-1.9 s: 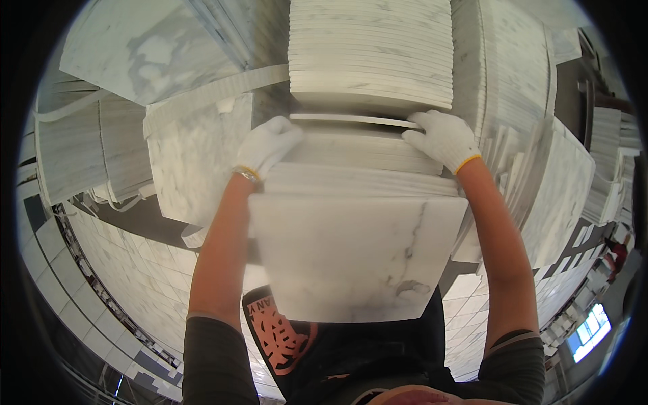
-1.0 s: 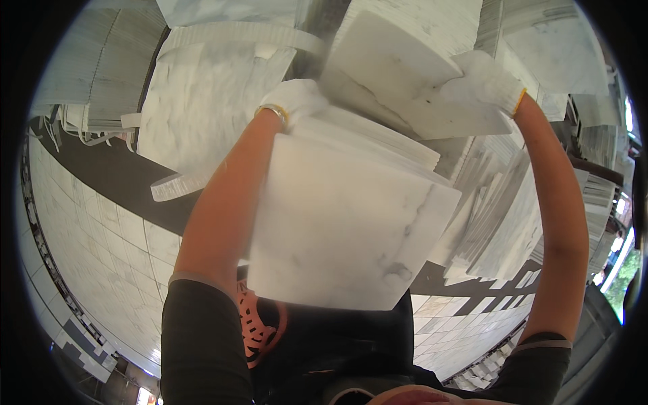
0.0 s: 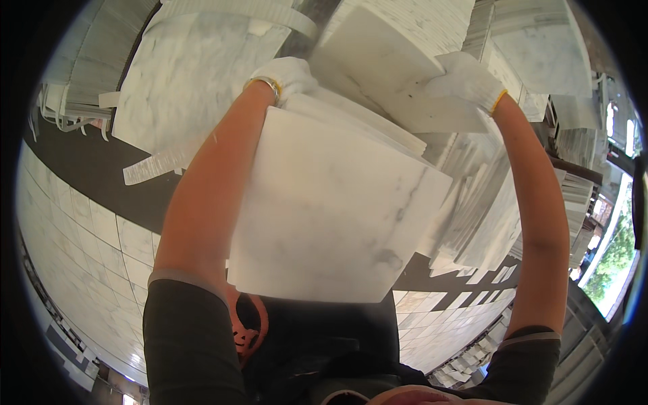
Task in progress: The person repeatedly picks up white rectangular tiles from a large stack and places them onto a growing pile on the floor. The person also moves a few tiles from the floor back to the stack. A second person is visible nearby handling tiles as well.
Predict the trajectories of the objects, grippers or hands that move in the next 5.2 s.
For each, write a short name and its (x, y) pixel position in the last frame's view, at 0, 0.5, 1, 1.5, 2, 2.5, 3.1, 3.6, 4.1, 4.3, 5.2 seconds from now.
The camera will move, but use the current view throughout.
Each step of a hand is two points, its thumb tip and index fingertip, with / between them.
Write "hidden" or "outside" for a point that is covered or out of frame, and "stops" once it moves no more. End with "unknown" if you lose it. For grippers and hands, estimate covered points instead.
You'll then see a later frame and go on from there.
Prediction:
white marble tile with dark streak: (390, 79) (340, 88) (338, 92) (362, 105) hidden hidden hidden hidden hidden hidden hidden
white marble tile: hidden hidden hidden (374, 91) (369, 90) (358, 102) hidden hidden hidden hidden hidden
white marble tile with thin grey vein: hidden hidden hidden hidden hidden (370, 88) (366, 87) (357, 94) (344, 84) (362, 78) (577, 247)
bunch of upright white marble tiles: (359, 119) (345, 122) (347, 123) (355, 127) (353, 128) (354, 122) (351, 125) (350, 126) (349, 117) (352, 118) (342, 109)
left hand: (311, 89)/(299, 86) (307, 85)/(296, 87) (309, 83)/(298, 74) (312, 90)/(302, 84) (302, 88)/(288, 66) (299, 91)/(293, 71) (301, 93)/(292, 80) (305, 92)/(294, 80) (311, 90)/(298, 77) (313, 88)/(302, 73) (297, 81)/(294, 72)
right hand: (426, 88)/(428, 79) (382, 105)/(378, 101) (376, 110)/(371, 105) (442, 104)/(443, 108) (426, 109)/(422, 119) (422, 126)/(418, 136) (430, 102)/(421, 120) (418, 120)/(417, 116) (383, 101)/(382, 98) (403, 91)/(403, 87) (571, 274)/(567, 256)

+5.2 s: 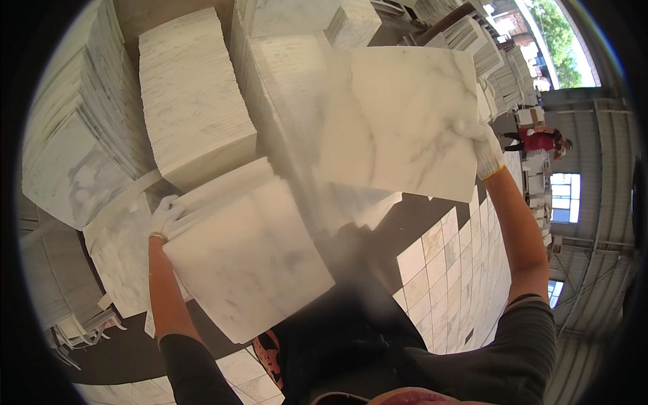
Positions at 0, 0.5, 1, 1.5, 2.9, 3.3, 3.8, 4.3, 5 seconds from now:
white marble tile with thin grey vein: (400, 119) (390, 149) (369, 138) stops
white marble tile with branching veins: hidden hidden hidden hidden (214, 179) (212, 180) (206, 182) (195, 175) (320, 71)
right hand: (457, 125)/(444, 115) (430, 163)/(419, 161) (431, 150)/(437, 153) (239, 123)/(250, 112) (259, 150)/(266, 151) (253, 157)/(255, 151) (236, 166)/(235, 164) (222, 159)/(223, 155) (402, 54)/(386, 38)

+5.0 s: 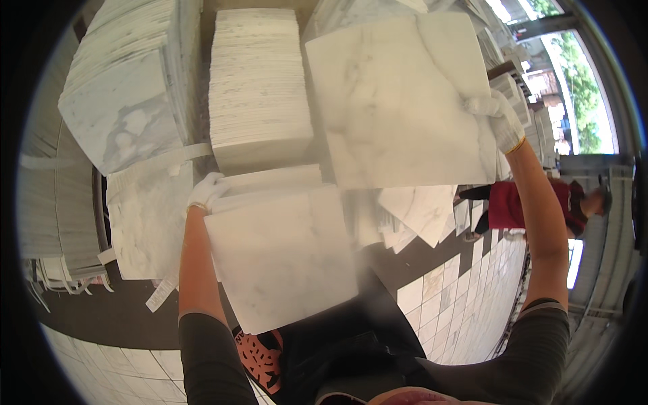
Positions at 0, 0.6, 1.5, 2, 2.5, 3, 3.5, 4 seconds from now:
white marble tile with branching veins: (400, 101) (421, 189) (414, 184) (413, 186) (411, 189) (417, 187) (435, 219) (414, 268)
bunch of upright white marble tiles: (268, 180) (264, 183) (269, 182) (273, 172) (276, 156) (276, 156) hidden hidden
left hand: (226, 185)/(219, 177) (209, 186)/(204, 178) (217, 185)/(210, 179) (218, 181)/(211, 169) (206, 170)/(204, 170) (349, 173)/(334, 165) (399, 184)/(388, 189) (403, 311)/(399, 265)
right hand: (469, 106)/(456, 89) (460, 212)/(451, 199) (449, 202)/(439, 201) (449, 204)/(439, 204) (448, 206)/(438, 206) (450, 205)/(436, 197) (470, 249)/(460, 231) (456, 253)/(438, 245)

